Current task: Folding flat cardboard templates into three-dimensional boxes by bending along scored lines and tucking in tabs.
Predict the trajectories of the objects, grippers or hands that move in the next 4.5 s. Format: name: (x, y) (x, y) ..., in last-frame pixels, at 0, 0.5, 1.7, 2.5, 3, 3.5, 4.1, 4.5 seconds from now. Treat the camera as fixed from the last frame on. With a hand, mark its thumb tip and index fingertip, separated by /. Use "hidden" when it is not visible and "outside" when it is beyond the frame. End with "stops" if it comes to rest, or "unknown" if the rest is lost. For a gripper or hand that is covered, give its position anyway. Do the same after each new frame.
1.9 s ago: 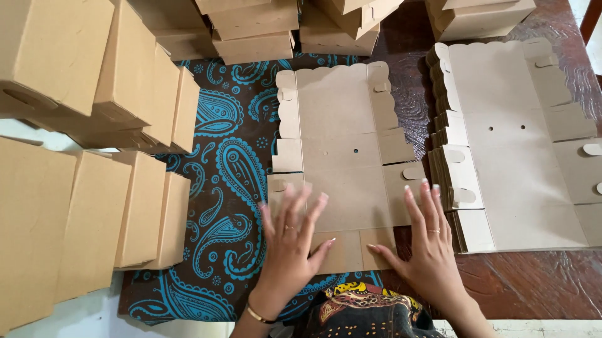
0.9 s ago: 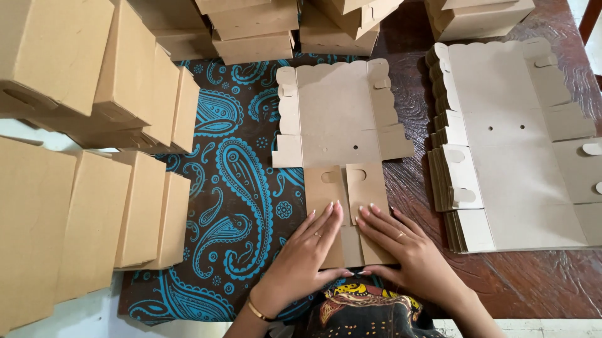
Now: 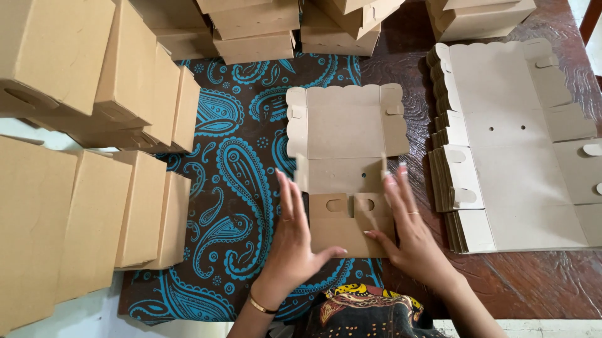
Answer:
brown cardboard box template: (346, 175) (349, 175) (354, 186) (354, 188) (352, 188) (354, 219) (356, 236) (354, 235)
left hand: (348, 251)/(295, 184) (350, 264)/(339, 204) (327, 227)/(336, 203) (328, 217)/(327, 196) (335, 217)/(310, 176) (339, 275)/(331, 212) (332, 251)/(331, 205) (329, 257)/(331, 206)
right hand: (369, 233)/(385, 181) (367, 266)/(355, 206) (382, 233)/(375, 203) (405, 204)/(403, 198) (384, 208)/(394, 171) (386, 262)/(379, 211) (392, 277)/(372, 235) (390, 278)/(370, 236)

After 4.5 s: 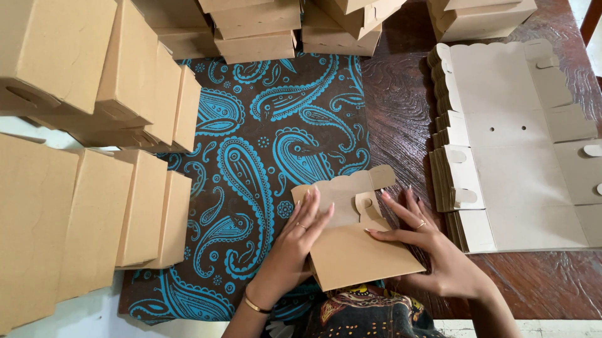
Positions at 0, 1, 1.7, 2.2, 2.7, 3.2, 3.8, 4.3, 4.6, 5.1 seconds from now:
brown cardboard box template: (356, 235) (359, 238) (346, 191) (347, 192) (357, 199) (348, 183) (344, 186) (347, 190) (347, 192) (347, 196)
left hand: (330, 256)/(332, 206) (329, 252)/(340, 221) (336, 232)/(321, 181) (338, 242)/(329, 196) (334, 184)/(346, 154) (310, 125)/(321, 75) (369, 102)/(362, 102) (377, 117)/(381, 96) (381, 126)/(386, 99) (380, 129)/(389, 92)
right hand: (391, 277)/(371, 235) (399, 272)/(367, 221) (373, 227)/(373, 187) (374, 246)/(369, 198) (399, 180)/(402, 164) (373, 126)/(393, 88) (366, 150)/(377, 82) (400, 104)/(406, 116) (398, 102)/(407, 119) (389, 113)/(408, 87)

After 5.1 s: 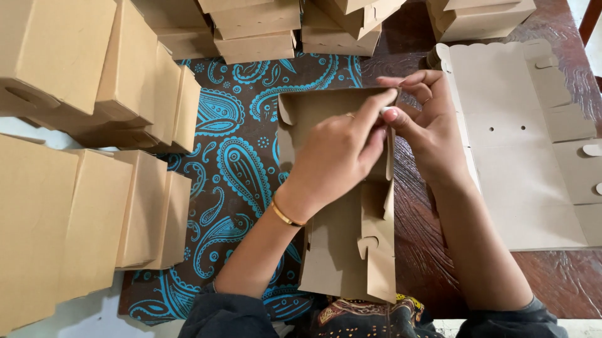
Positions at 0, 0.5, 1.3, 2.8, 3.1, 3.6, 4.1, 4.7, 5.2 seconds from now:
brown cardboard box template: (346, 195) (372, 169) (397, 176) (398, 174) (390, 177) (390, 177) (378, 146) (336, 131) (365, 145)
left hand: (379, 128)/(388, 91) (341, 92)/(321, 54) (381, 125)/(373, 71) (381, 105)/(371, 118) (372, 99)/(362, 103) (381, 105)/(366, 103) (327, 76)/(323, 48) (253, 71)/(234, 37) (371, 105)/(351, 78)
right hand: (388, 112)/(407, 86) (433, 82)/(423, 59) (394, 102)/(395, 108) (391, 115)/(395, 96) (381, 127)/(383, 90) (380, 129)/(372, 108) (414, 109)/(428, 72) (376, 167)/(386, 102) (376, 158)/(385, 92)

